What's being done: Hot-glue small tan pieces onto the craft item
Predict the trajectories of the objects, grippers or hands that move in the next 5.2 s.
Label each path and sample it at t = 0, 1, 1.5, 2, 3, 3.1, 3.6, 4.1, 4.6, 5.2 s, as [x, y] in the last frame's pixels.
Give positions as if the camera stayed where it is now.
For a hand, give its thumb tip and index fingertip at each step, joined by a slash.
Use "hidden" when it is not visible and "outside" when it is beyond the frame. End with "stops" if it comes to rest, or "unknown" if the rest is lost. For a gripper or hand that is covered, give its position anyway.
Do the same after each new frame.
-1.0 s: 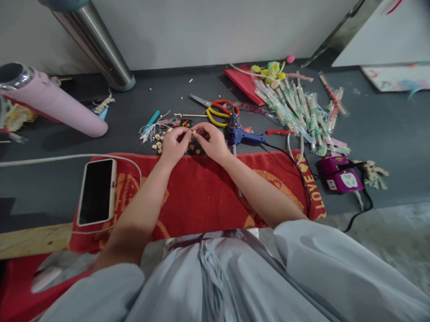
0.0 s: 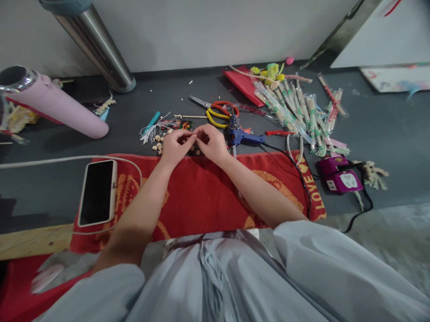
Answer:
blue hot glue gun: [238, 135] [238, 135] [238, 135] [238, 135] [256, 112] [260, 110] [241, 114] [230, 124] [227, 127] [228, 127]
tiny tan craft item: [195, 133] [192, 134] [189, 131] [190, 131] [197, 137] [196, 135] [187, 128] [187, 126] [189, 127] [190, 128]
left hand: [195, 136]/[194, 137] [192, 136]/[192, 137] [190, 133]/[190, 134] [190, 134]/[190, 134] [196, 140]/[197, 140] [196, 138]/[195, 138] [187, 126]/[190, 130] [188, 125]/[188, 130] [191, 126]/[188, 133] [192, 130]/[189, 135]
right hand: [195, 139]/[194, 136] [193, 138]/[191, 137] [216, 126]/[212, 125] [247, 141]/[248, 128] [252, 127]/[254, 114] [253, 123]/[253, 117] [236, 125]/[232, 133] [228, 132]/[223, 146] [225, 135]/[223, 150] [225, 136]/[225, 151]

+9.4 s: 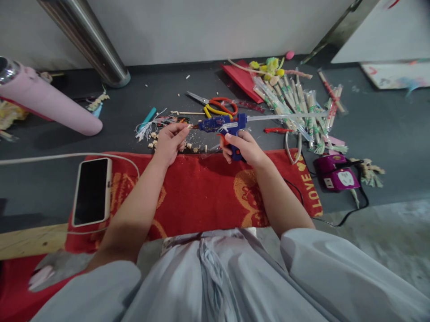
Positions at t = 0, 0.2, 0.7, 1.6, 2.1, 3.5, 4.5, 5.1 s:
blue hot glue gun: [228, 123] [228, 124] [229, 124] [247, 127] [245, 132] stops
tiny tan craft item: [189, 126] [190, 126] [190, 126] [192, 128] [168, 116] [165, 116] [195, 132] [197, 132]
small tan piece: hidden hidden hidden hidden hidden [181, 141] [202, 140] [203, 140]
left hand: [191, 129]/[188, 129] [191, 129]/[188, 129] [191, 129]/[188, 129] [193, 130]/[191, 130] [168, 113]/[169, 118] [163, 112]/[166, 117] [198, 133]/[195, 134] [197, 132]/[196, 134]
right hand: [224, 134]/[224, 147] [224, 133]/[224, 146] [226, 134]/[225, 146] [253, 135]/[254, 123] [260, 139]/[257, 124] [186, 148]/[187, 148] [205, 143]/[204, 139] [202, 141]/[208, 136]

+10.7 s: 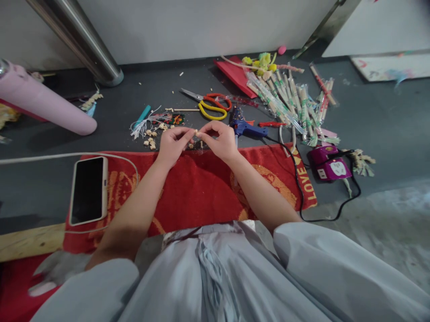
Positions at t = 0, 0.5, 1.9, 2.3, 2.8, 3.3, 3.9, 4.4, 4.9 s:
left hand: [196, 130]/[196, 133] [195, 129]/[195, 135] [198, 132]/[198, 137] [197, 131]/[194, 138] [200, 134]/[194, 140] [201, 136]/[197, 141] [201, 136]/[198, 139] [201, 139]/[198, 142] [200, 141]/[198, 142]
right hand: [195, 132]/[199, 136] [194, 136]/[198, 137] [195, 136]/[195, 134] [198, 135]/[196, 135] [202, 136]/[200, 140] [203, 137]/[203, 141] [206, 137]/[205, 138] [206, 142]/[205, 139] [205, 144]/[206, 141]

